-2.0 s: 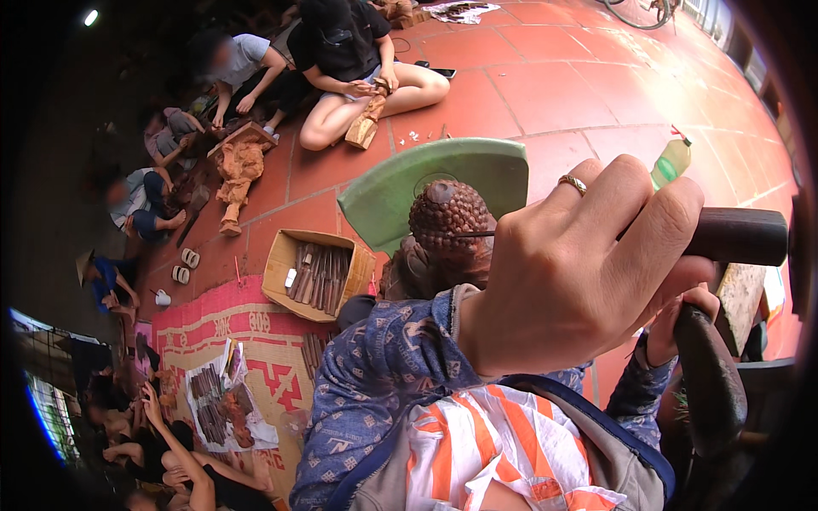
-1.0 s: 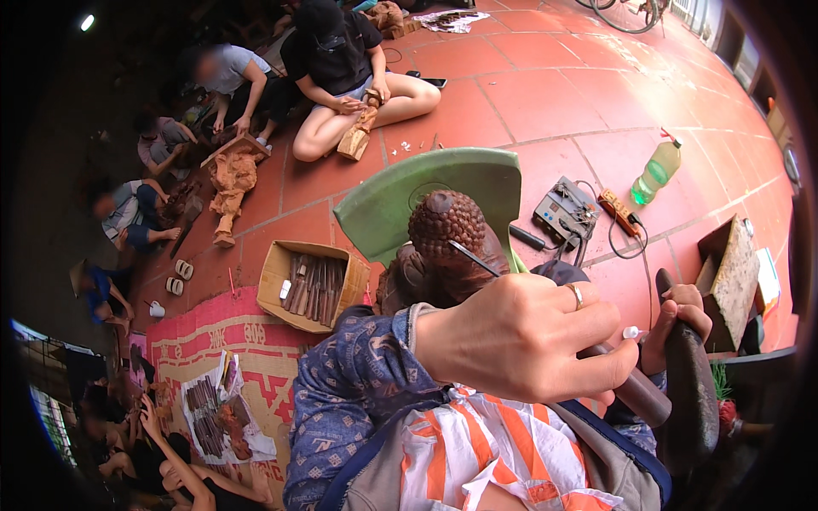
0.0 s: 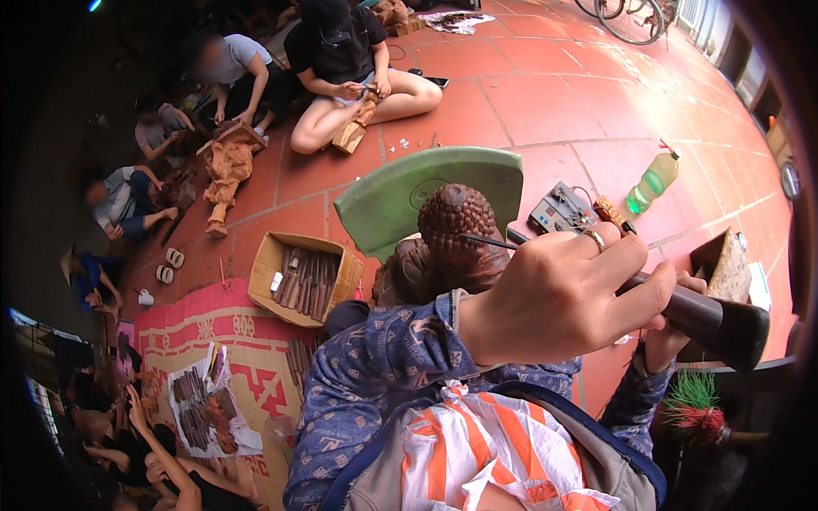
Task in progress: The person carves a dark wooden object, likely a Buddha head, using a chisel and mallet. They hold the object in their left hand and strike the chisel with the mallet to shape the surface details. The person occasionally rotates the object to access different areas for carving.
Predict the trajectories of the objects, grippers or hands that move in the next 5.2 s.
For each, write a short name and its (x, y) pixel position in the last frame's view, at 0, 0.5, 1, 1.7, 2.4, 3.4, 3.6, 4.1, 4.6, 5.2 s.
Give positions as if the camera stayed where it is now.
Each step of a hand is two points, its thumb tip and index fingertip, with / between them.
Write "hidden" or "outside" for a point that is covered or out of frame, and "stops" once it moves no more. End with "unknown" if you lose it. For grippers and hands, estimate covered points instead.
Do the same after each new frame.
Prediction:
wood-handled carving chisel: (639, 285) (642, 259) (654, 326) (644, 260) (627, 382) (659, 325) (665, 306) (656, 307) (618, 356) (380, 305)
dark wooden mallet: (729, 330) (734, 287) (728, 337) (768, 321) (729, 316) (741, 347) (742, 324) (730, 300) (682, 333) (514, 295)
left hand: (647, 320)/(667, 266) (647, 288)/(668, 235) (647, 333)/(677, 313) (662, 303)/(679, 245) (616, 394)/(635, 348) (660, 357)/(644, 294) (665, 335)/(648, 273) (651, 330)/(664, 280) (609, 380)/(627, 323) (374, 332)/(396, 300)
right hand: (664, 286)/(675, 283) (658, 281)/(678, 261) (660, 289)/(675, 289) (692, 296)/(703, 264) (674, 285)/(685, 289) (681, 299)/(691, 287) (670, 287)/(687, 278) (662, 280)/(678, 272) (618, 306)/(629, 311) (514, 340)/(531, 304)

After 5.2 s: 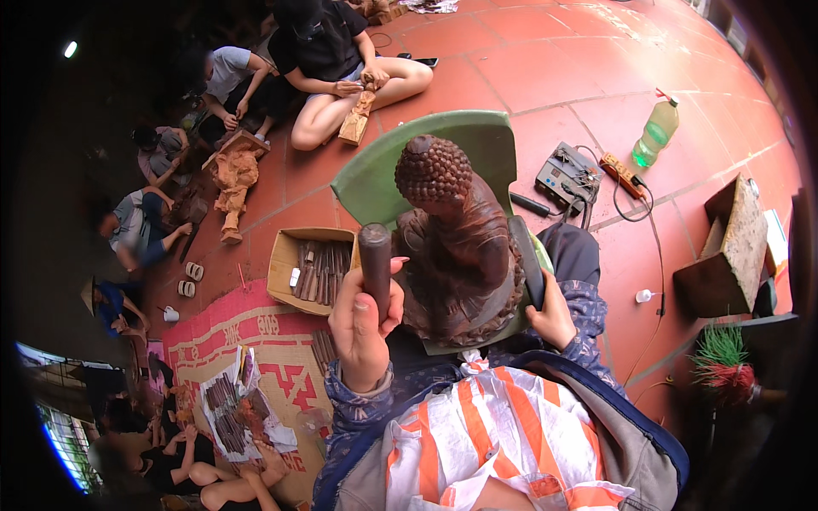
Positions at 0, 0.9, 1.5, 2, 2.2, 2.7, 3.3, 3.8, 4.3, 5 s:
wood-handled carving chisel: (376, 271) (377, 299) (267, 224) (359, 87) (350, 93) (234, 122) (324, 150) (332, 140) (341, 124) (333, 198)
dark wooden mallet: (527, 259) (524, 235) stops
left hand: (369, 296)/(394, 266) (422, 317)/(358, 250) (309, 218)/(314, 206) (405, 82)/(417, 91) (399, 86)/(405, 91) (296, 108)/(297, 105) (400, 160)/(386, 147) (414, 160)/(404, 147) (446, 156)/(408, 134) (408, 174)/(393, 164)
right hand: (532, 305)/(545, 266) (476, 327)/(480, 312) (476, 278)/(507, 231) (457, 264)/(478, 177) (457, 265)/(471, 177) (459, 255)/(468, 167) stops

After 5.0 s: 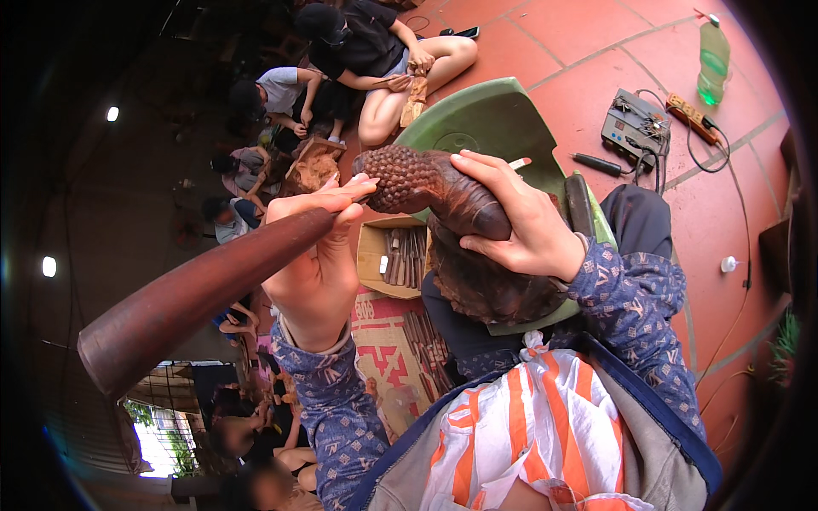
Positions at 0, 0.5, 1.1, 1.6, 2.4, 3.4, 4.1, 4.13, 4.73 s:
wood-handled carving chisel: (288, 240) (299, 259) (222, 230) (294, 266) (270, 224) (318, 296) (271, 265) (277, 272) (327, 281)
left hand: (350, 201)/(337, 196) (367, 203)/(353, 198) (268, 229)/(269, 205) (343, 222)/(321, 220) (324, 207)/(319, 201) (363, 241)/(338, 235) (317, 226)/(300, 224) (323, 227)/(305, 226) (368, 214)/(350, 211)

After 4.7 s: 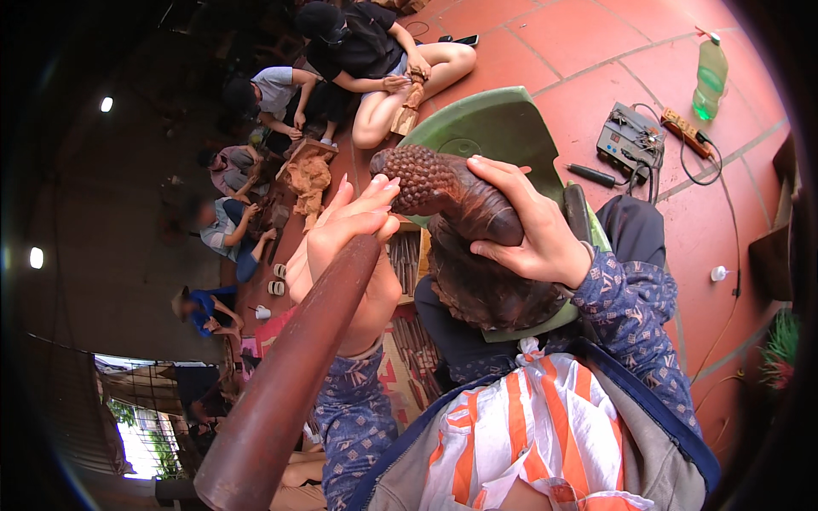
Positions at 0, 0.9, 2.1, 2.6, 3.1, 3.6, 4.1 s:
wood-handled carving chisel: (343, 281) (336, 307) (328, 294) (373, 303) (363, 297) (291, 274) (534, 322)
left hand: (389, 211)/(370, 207) (368, 257)/(347, 259) (343, 263)/(342, 251) (397, 242)/(368, 251) (392, 236)/(363, 242) (314, 262)/(325, 244) (495, 342)/(492, 327)
right hand: (480, 246)/(474, 162) (483, 246)/(477, 162) (483, 246)/(477, 162) (482, 247)/(476, 162) (481, 245)/(474, 162) (485, 244)/(480, 162) (531, 355)/(520, 296)

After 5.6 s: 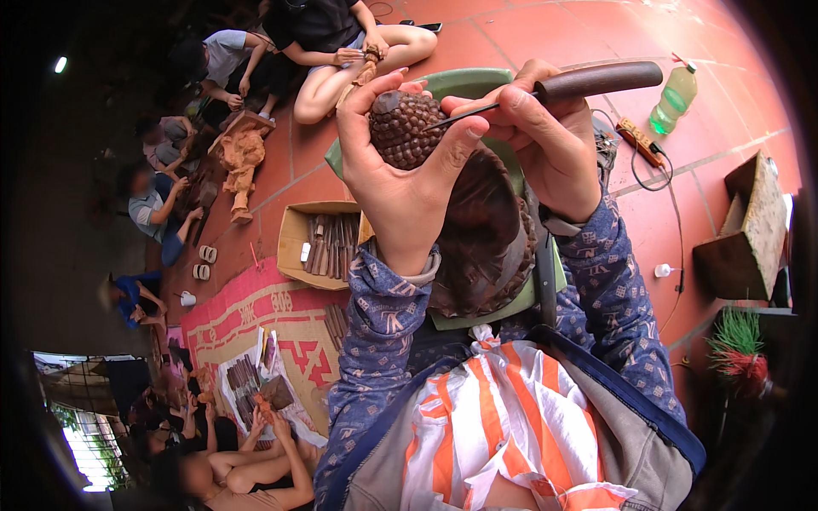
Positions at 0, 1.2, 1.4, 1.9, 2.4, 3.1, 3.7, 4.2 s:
wood-handled carving chisel: (552, 88) (561, 103) (558, 104) (554, 105) (560, 117) (566, 118) (570, 131) (566, 132)
right hand: (509, 88)/(506, 96) (505, 104)/(502, 109) (512, 100)/(511, 109) (504, 104)/(495, 110) (513, 115)/(514, 127) (504, 117)/(506, 117) (520, 122)/(523, 135) (511, 119)/(516, 134)

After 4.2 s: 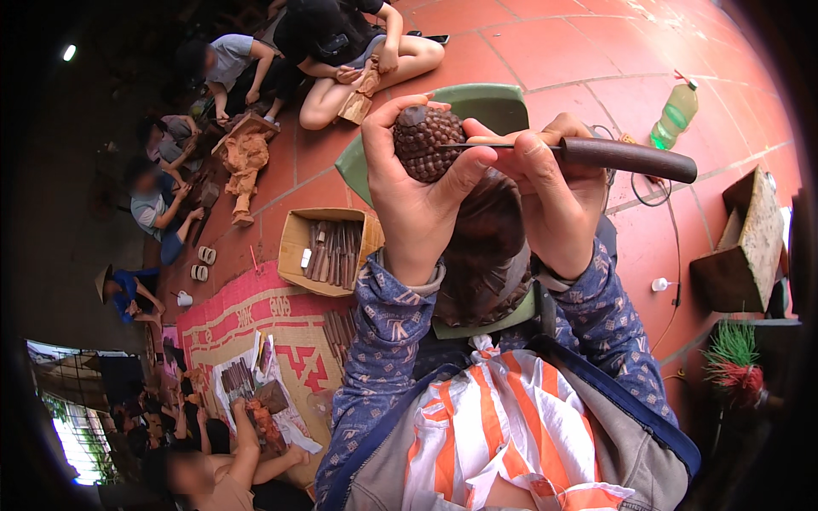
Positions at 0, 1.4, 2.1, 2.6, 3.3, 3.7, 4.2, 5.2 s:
wood-handled carving chisel: (575, 151) (589, 177) (587, 174) (568, 219) (577, 181) (577, 231) (588, 252) (550, 248)
left hand: (500, 155)/(418, 98) (507, 171)/(417, 98) (513, 170)/(424, 95) (508, 166)/(421, 94) (503, 166)/(420, 98) (506, 183)/(418, 98) (474, 254)/(470, 241) (489, 206)/(394, 86)
right hand: (524, 136)/(528, 151) (497, 164)/(515, 163) (512, 160)/(524, 158) (492, 181)/(510, 178) (525, 166)/(527, 172) (514, 192)/(536, 186) (510, 256)/(528, 250) (514, 276)/(517, 253)

